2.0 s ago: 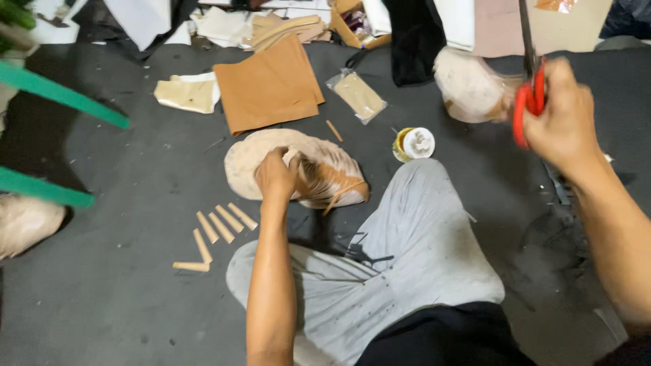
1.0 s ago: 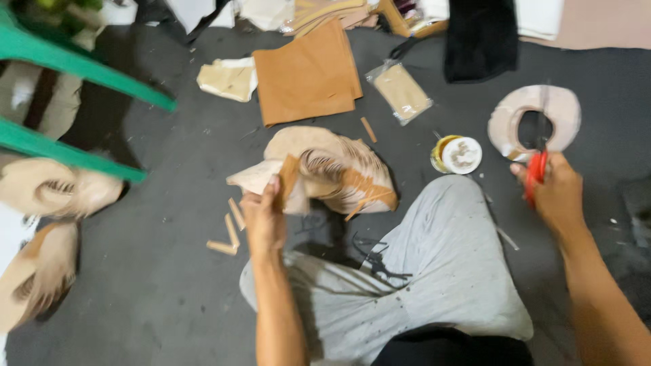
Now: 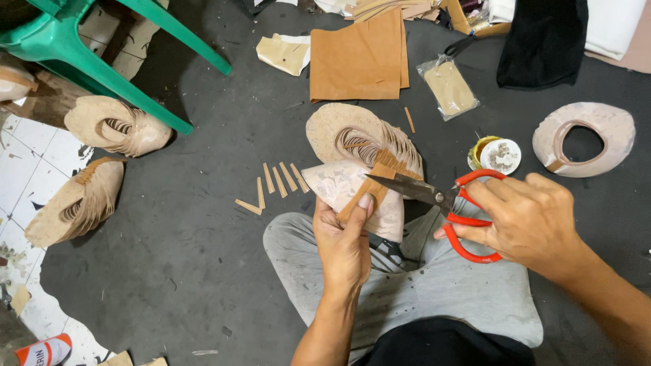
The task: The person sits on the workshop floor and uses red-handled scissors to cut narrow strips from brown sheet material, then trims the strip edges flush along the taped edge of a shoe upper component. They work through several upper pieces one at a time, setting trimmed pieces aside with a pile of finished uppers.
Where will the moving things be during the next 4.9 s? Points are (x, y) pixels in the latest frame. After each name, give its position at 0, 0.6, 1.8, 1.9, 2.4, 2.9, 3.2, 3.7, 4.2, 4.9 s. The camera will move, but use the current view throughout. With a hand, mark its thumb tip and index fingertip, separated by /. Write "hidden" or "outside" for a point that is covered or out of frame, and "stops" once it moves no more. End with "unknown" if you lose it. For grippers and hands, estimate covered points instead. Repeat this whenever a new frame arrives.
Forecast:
red-handled scissors: (446, 199) (475, 198) (463, 205) (457, 206) (451, 206) (447, 200) (473, 132) (460, 134) (488, 184) (482, 197)
pale pink shoe upper: (356, 196) (364, 194) (368, 190) (380, 197) (374, 200) (384, 195) (396, 181) (419, 219) (400, 185) (385, 190)
left hand: (365, 200)/(346, 179) (373, 217)/(361, 186) (380, 213)/(376, 189) (386, 214)/(383, 191) (399, 222)/(398, 201) (391, 211)/(389, 192) (383, 199)/(369, 179) (418, 216)/(412, 202) (386, 196)/(390, 180) (386, 214)/(382, 181)
right hand: (444, 236)/(478, 195) (484, 247)/(503, 184) (485, 250)/(503, 196) (482, 246)/(499, 197) (472, 248)/(490, 193) (467, 231)/(484, 197) (435, 188)/(446, 174) (454, 173)/(460, 151) (494, 213)/(504, 188) (502, 241)/(516, 170)

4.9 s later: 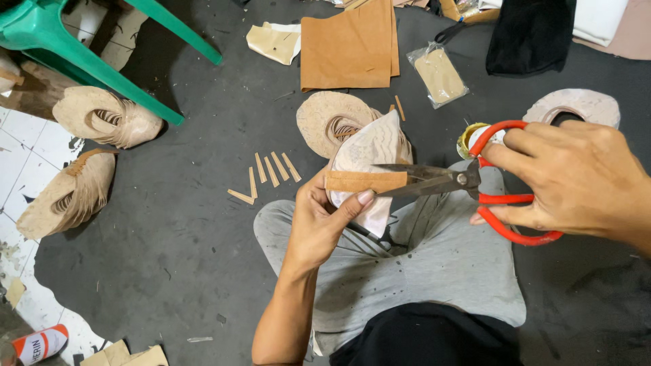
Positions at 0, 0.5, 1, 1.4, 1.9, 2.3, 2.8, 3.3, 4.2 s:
red-handled scissors: (465, 179) (459, 188) (460, 187) (451, 184) (447, 184) (463, 175) (457, 170) (502, 177) (522, 143)
pale pink shoe upper: (369, 173) (374, 179) (371, 171) (390, 175) (386, 186) (369, 175) (394, 186) (442, 178) (569, 112)
left hand: (370, 196)/(367, 164) (377, 200)/(378, 178) (355, 191)/(357, 183) (379, 197)/(381, 182) (376, 195)/(380, 181) (356, 188)/(358, 178) (374, 184)/(379, 176) (405, 189)/(407, 167) (341, 132)/(344, 136)
right hand: (483, 222)/(497, 152) (486, 231)/(496, 170) (481, 230)/(496, 175) (467, 224)/(482, 167) (477, 221)/(484, 172) (470, 223)/(495, 155) (465, 208)/(490, 167) (483, 204)/(490, 183) (531, 161)/(540, 148)

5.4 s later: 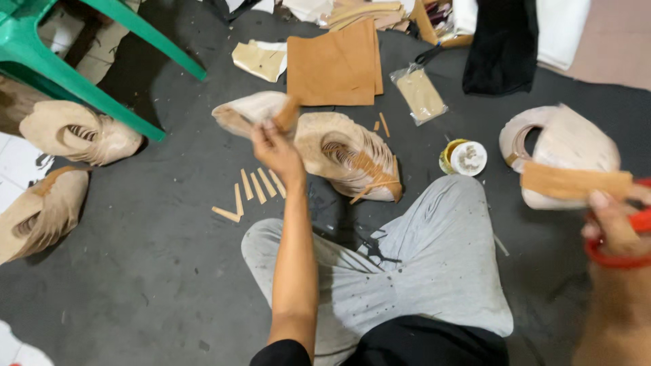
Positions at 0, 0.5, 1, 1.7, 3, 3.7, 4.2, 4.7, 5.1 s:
red-handled scissors: (626, 224) (528, 162) (446, 203) (438, 196) (447, 204) (442, 202) (432, 201) (459, 126) (433, 154)
pale pink shoe upper: (572, 163) (441, 182) (358, 186) (355, 192) (371, 194) (359, 191) (365, 192) (394, 194) (397, 227)
pale pink shoe upper: (256, 114) (328, 141) stops
left hand: (273, 125)/(276, 119) (394, 190)/(416, 186) (356, 188)/(345, 164) (368, 201)/(347, 174) (380, 215)/(375, 190) (376, 211)/(377, 195) (385, 218)/(388, 205) (340, 198)/(315, 177) (398, 216)/(398, 205)
right hand: (597, 205)/(598, 202) (475, 195)/(494, 172) (444, 235)/(462, 212) (446, 230)/(469, 189) (471, 243)/(476, 186) (464, 242)/(476, 187) (457, 238)/(466, 191) (441, 178)/(442, 154) (429, 186)/(432, 158)

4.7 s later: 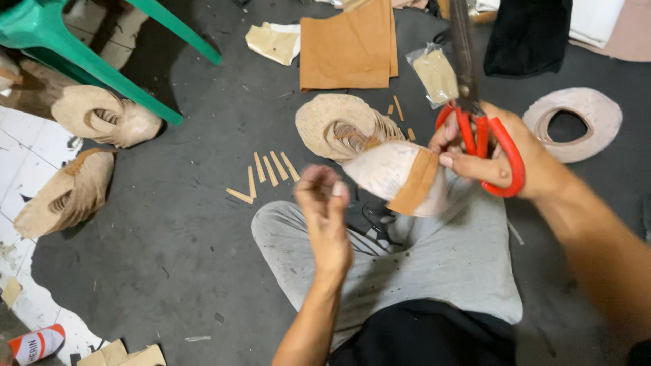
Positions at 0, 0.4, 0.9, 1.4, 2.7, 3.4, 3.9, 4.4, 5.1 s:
red-handled scissors: (468, 107) (440, 137) (490, 177) (467, 185) (452, 188) (461, 198) (634, 85) (542, 133) (443, 134)
pale pink shoe upper: (399, 178) (399, 213) (375, 185) (387, 185) (400, 186) (420, 214) (632, 41) (575, 109) (569, 121)
pale pink shoe upper: (337, 126) (337, 126) (337, 126) (337, 126) (337, 126) (337, 126) (331, 129) (331, 126) (318, 128)
left hand: (344, 181)/(320, 160) (403, 200)/(404, 189) (364, 183)/(365, 167) (378, 197)/(371, 172) (387, 199)/(387, 184) (427, 237)/(425, 224) (363, 139)/(360, 147) (333, 126)/(338, 133) (296, 126)/(302, 128)
right hand: (447, 161)/(449, 137) (435, 169)/(439, 141) (480, 215)/(503, 184) (482, 229)/(500, 156) (475, 229)/(491, 173) (451, 238)/(455, 211) (600, 106)/(632, 99) (549, 146)/(557, 140) (421, 152)/(431, 147)

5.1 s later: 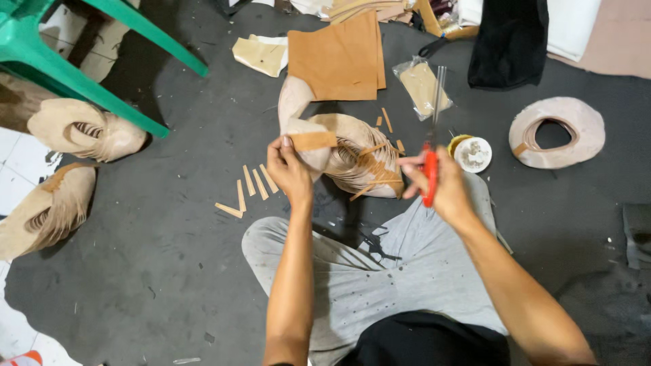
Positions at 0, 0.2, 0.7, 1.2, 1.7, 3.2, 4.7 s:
red-handled scissors: (431, 147) (383, 133) (408, 202) (406, 198) (411, 198) (439, 206) (451, 174)
pale pink shoe upper: (308, 142) (325, 157) (312, 202) (317, 202) (323, 204) (354, 203) (368, 216)
pale pink shoe upper: (293, 102) (278, 130) (264, 147) (266, 172) stops
left hand: (285, 140)/(291, 142) (306, 165)/(312, 164) (313, 198)/(314, 187) (327, 205)/(322, 193) (339, 208)/(324, 189) (357, 219)/(359, 198) (352, 207)/(355, 202)
right hand: (411, 165)/(420, 160) (361, 162)/(371, 156) (401, 235)/(422, 204) (399, 232)/(427, 185) (417, 230)/(435, 193) (462, 246)/(476, 193) (442, 214)/(454, 201)

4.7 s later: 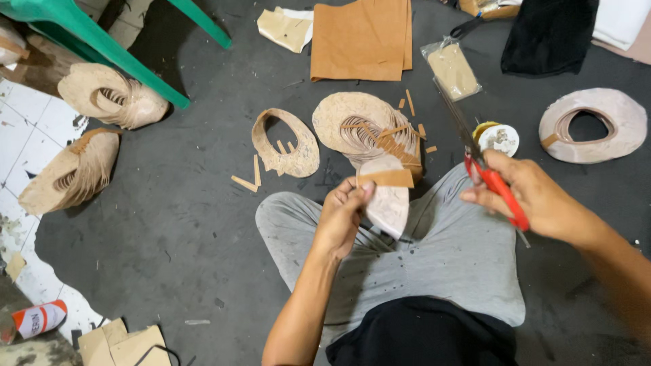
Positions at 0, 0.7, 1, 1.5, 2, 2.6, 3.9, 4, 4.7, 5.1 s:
red-handled scissors: (475, 158) (482, 184) (471, 194) (469, 192) (473, 192) (457, 194) (461, 193) (460, 195) (477, 181) outside
pale pink shoe upper: (386, 193) (386, 180) (385, 185) (387, 186) (386, 183) (401, 186) (400, 173) (400, 174) (419, 192) outside
left hand: (369, 185)/(372, 181) (385, 205)/(386, 181) (386, 204)/(388, 180) (387, 205)/(390, 179) (383, 198)/(386, 180) (396, 203)/(401, 185) (392, 201)/(399, 188) (392, 201)/(399, 189) (407, 204)/(408, 184) (273, 102)/(251, 104)
right hand: (461, 198)/(476, 186) (500, 225)/(507, 158) (492, 238)/(502, 171) (492, 231)/(502, 168) (501, 236)/(509, 179) (481, 238)/(498, 184) (487, 233)/(498, 177) (491, 238)/(500, 182) (458, 201)/(461, 176) (623, 102)/outside

